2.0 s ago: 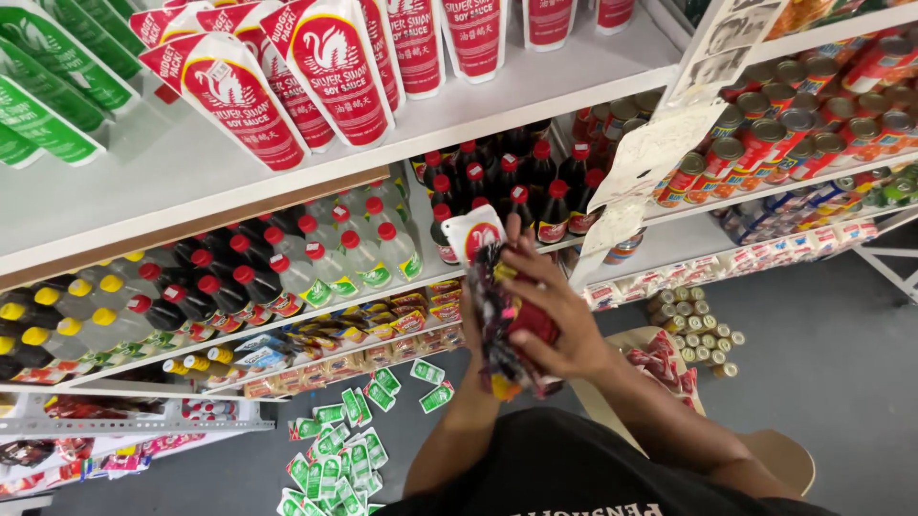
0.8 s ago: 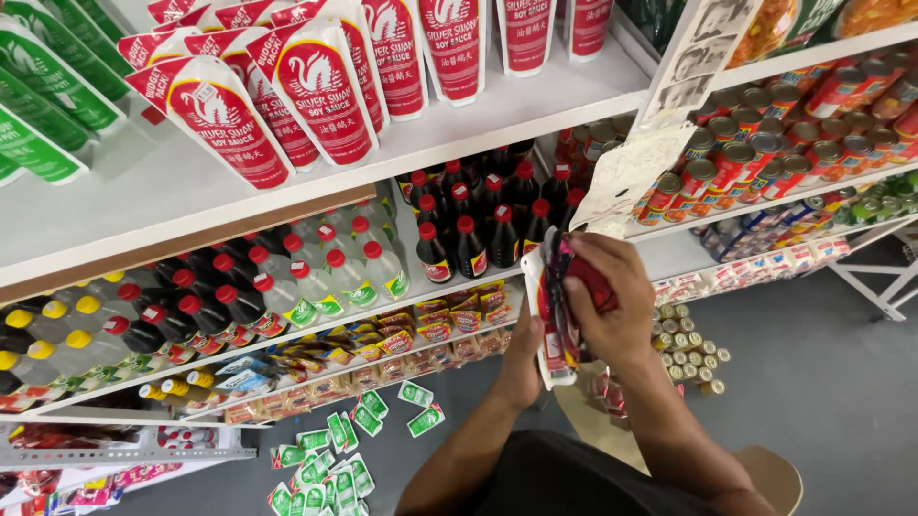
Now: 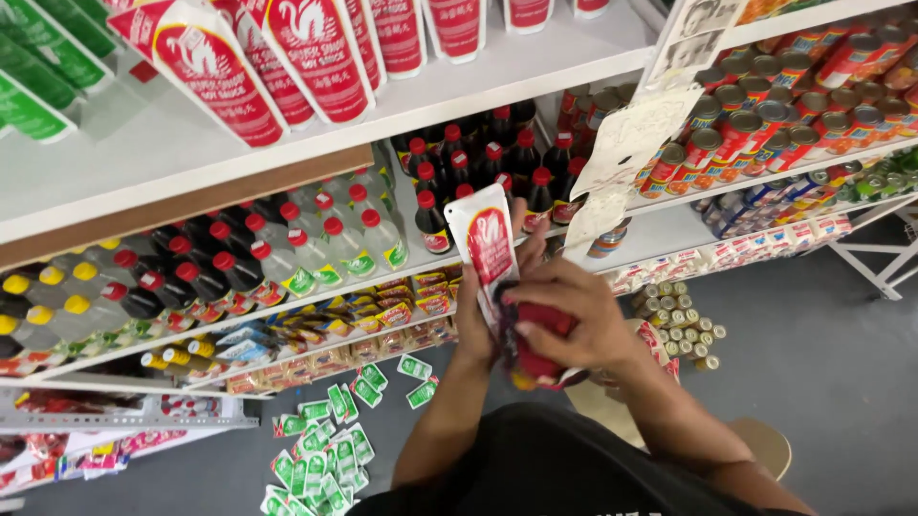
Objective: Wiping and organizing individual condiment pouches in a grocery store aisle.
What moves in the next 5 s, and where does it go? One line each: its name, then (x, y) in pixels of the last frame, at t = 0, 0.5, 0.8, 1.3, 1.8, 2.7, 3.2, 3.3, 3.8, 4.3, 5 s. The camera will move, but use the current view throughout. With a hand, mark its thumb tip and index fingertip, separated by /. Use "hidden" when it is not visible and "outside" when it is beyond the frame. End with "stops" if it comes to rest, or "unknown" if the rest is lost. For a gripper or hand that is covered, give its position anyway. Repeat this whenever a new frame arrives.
dark red patterned cloth: (538, 338) (488, 326) (508, 312) (487, 323) (454, 355) (470, 323) (502, 354) (535, 356) (532, 204) (512, 91) (462, 291)
red and white soy sauce pouch: (488, 255) (441, 242) (434, 250) (425, 260) (366, 251) (440, 242) (436, 293) (389, 300) (479, 108) (421, 66) (419, 52)
left hand: (467, 256)/(516, 217) (412, 242)/(463, 191) (390, 256)/(444, 192) (395, 269)/(382, 227) (344, 261)/(306, 237) (398, 237)/(460, 190) (417, 288)/(393, 246) (394, 308)/(345, 260) (469, 163)/(429, 109) (436, 89)/(398, 44) (459, 303)/(449, 231)
right hand: (521, 321)/(515, 283) (483, 346)/(464, 321) (490, 320)/(484, 288) (477, 294)/(472, 259) (453, 307)/(448, 294) (456, 344)/(451, 303) (500, 335)/(482, 304) (500, 329)/(483, 326) (492, 155)/(491, 140) (450, 36)/(476, 44) (484, 256)/(484, 240)

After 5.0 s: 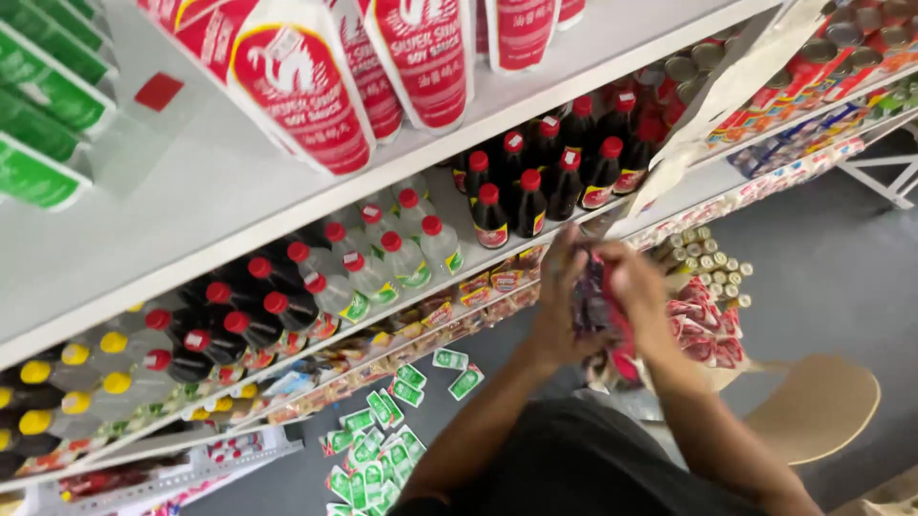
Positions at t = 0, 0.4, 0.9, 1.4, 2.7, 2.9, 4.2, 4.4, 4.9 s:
dark red patterned cloth: (602, 312) (611, 324) (664, 337) (684, 320) (655, 333) (614, 327) (556, 172) (570, 247) (677, 221)
red and white soy sauce pouch: hidden hidden hidden hidden (624, 321) (606, 310) (559, 192) (548, 164) (670, 291)
left hand: (616, 331)/(582, 248) (603, 304)/(590, 258) (646, 306)/(642, 312) (669, 288)/(663, 297) (619, 313)/(620, 325) (595, 293)/(608, 309) (567, 274)/(570, 233) (542, 278)/(541, 245) (700, 298)/(650, 238)
right hand: (616, 266)/(595, 243) (592, 321)/(599, 283) (686, 335)/(676, 309) (694, 321)/(678, 321) (675, 317)/(663, 322) (631, 299)/(609, 312) (596, 256)/(572, 168) (586, 310)/(579, 254) (685, 222)/(683, 163)

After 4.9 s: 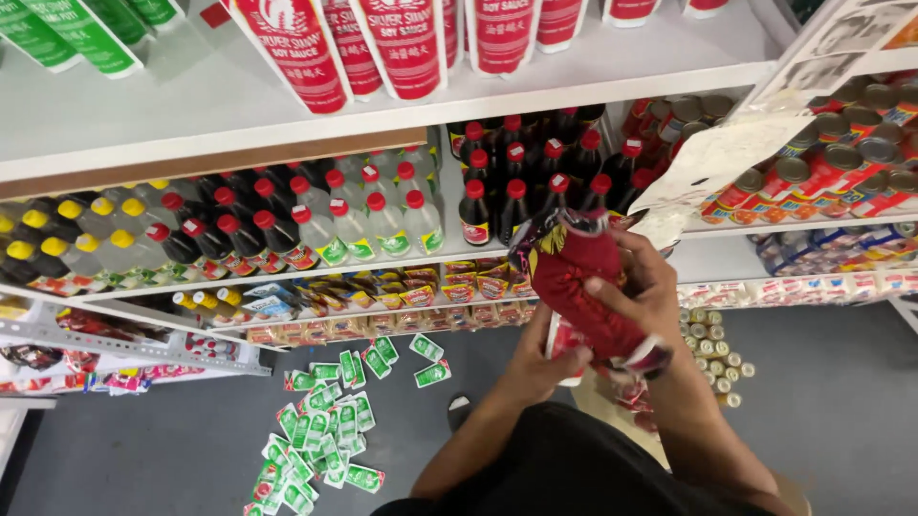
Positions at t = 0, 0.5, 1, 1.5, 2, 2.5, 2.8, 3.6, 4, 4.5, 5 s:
dark red patterned cloth: (581, 284) (575, 305) (580, 313) (520, 321) (483, 311) (508, 318) (514, 344) (596, 320) (583, 299) (518, 261) (496, 243)
red and white soy sauce pouch: (565, 348) (544, 322) (523, 296) (502, 270) (474, 270) (494, 276) (502, 276) (547, 296) (547, 300) (506, 292) (489, 276)
left hand: (587, 365)/(569, 294) (571, 343)/(572, 307) (560, 323)/(553, 302) (494, 294)/(495, 253) (466, 295)/(499, 269) (481, 304)/(528, 302) (479, 298)/(529, 282) (572, 328)/(580, 305) (531, 278)/(540, 283) (497, 261)/(513, 259) (482, 246)/(512, 235)
right hand: (586, 288)/(604, 234) (607, 268)/(599, 236) (581, 319)/(589, 275) (510, 332)/(514, 309) (483, 302)/(496, 269) (501, 294)/(507, 268) (510, 309)/(512, 288) (610, 333)/(585, 307) (589, 292)/(553, 304) (527, 253)/(494, 259) (489, 246)/(472, 218)

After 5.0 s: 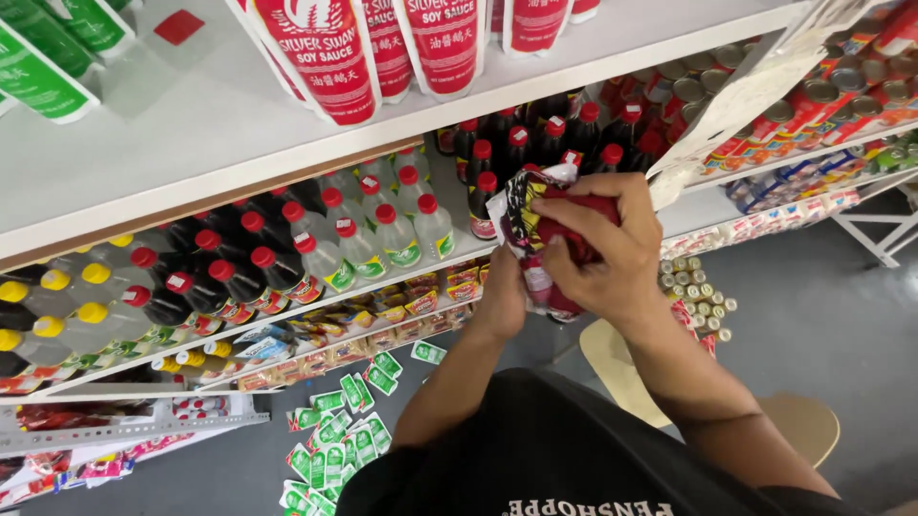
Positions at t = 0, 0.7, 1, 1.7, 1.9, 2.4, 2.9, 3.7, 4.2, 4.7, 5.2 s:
dark red patterned cloth: (562, 229) (700, 238) (651, 248) (683, 200) (673, 235) (687, 200) (721, 200) (706, 218) (583, 264) (516, 272) (517, 259)
red and white soy sauce pouch: (531, 265) (562, 208) (604, 184) (636, 216) (619, 172) (607, 185) (652, 217) (573, 198) (502, 184) (444, 189) (467, 185)
left hand: (523, 235)/(543, 218) (555, 227)/(577, 171) (576, 230)/(582, 170) (618, 204)/(639, 159) (623, 199)/(615, 166) (613, 217)/(637, 196) (629, 233)/(670, 201) (552, 211)/(603, 166) (508, 191)/(538, 139) (436, 209)/(483, 132) (443, 195)/(502, 140)
right hand: (551, 234)/(533, 206) (680, 247)/(685, 238) (633, 269)/(621, 242) (671, 187)/(660, 169) (652, 220)/(641, 199) (675, 208)/(658, 179) (705, 225)/(700, 149) (696, 215)/(689, 155) (598, 293)/(560, 248) (535, 274)/(504, 241) (513, 285)/(491, 254)

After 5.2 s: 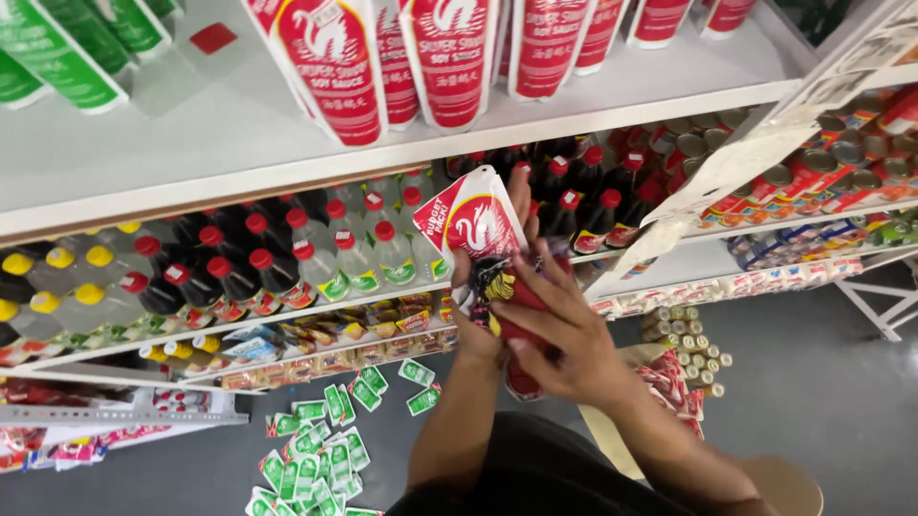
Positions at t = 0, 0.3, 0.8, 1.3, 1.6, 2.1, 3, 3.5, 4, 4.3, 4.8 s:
dark red patterned cloth: (519, 308) (582, 277) (668, 271) (731, 272) (687, 302) (606, 343) (504, 347) (555, 287) (617, 313) (645, 280) (692, 92)
red and white soy sauce pouch: (473, 229) (526, 225) (586, 257) (642, 267) (586, 232) (517, 234) (451, 207) (526, 213) (554, 223) (621, 162) outside
left hand: (450, 238)/(510, 188) (530, 278)/(562, 246) (608, 287)/(629, 251) (648, 279)/(657, 236) (611, 283)/(597, 242) (526, 237)/(490, 184) (490, 228)/(488, 177) (524, 248)/(534, 215) (537, 213)/(555, 191) (612, 178)/(599, 127) (636, 11)/outside
right hand: (514, 333)/(494, 301) (580, 296)/(564, 241) (660, 287)/(648, 238) (729, 297)/(707, 228) (688, 311)/(672, 258) (606, 319)/(615, 287) (515, 319)/(512, 294) (548, 273)/(562, 221) (629, 244)/(608, 224) (622, 219)/(630, 210) outside

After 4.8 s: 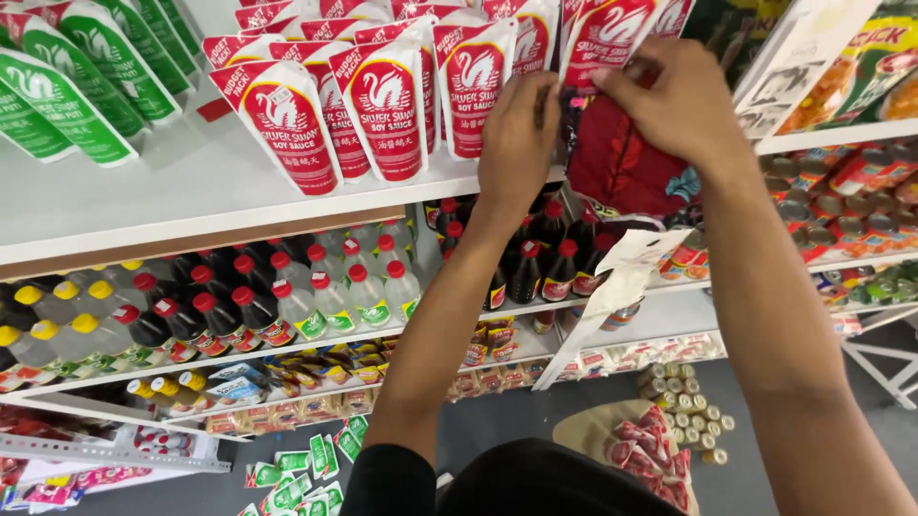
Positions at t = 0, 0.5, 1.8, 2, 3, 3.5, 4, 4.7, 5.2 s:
dark red patterned cloth: (624, 161) (624, 155) (635, 482) (636, 453) (639, 469) (596, 424) (559, 327) (605, 350) (635, 370)
red and white soy sauce pouch: (605, 43) (582, 53) hidden hidden hidden hidden hidden hidden hidden
red and white soy sauce pouch: hidden hidden (669, 400) (669, 400) (652, 418) (582, 389) (527, 308) (586, 287) (601, 315)
left hand: (559, 96)/(558, 79) (583, 98)/(569, 87) (623, 452)/(609, 447) (623, 434)/(610, 435) (606, 440)/(607, 426) (586, 428)/(580, 393) (527, 337)/(536, 328) (573, 323)/(601, 316) (597, 349)/(626, 317)
right hand: (609, 83)/(615, 72) (607, 80)/(620, 57) (630, 448)/(635, 438) (639, 424)/(659, 413) (644, 446)/(647, 431) (601, 404)/(604, 416) (584, 325)/(583, 299) (604, 355)/(594, 324) (631, 367)/(632, 340)

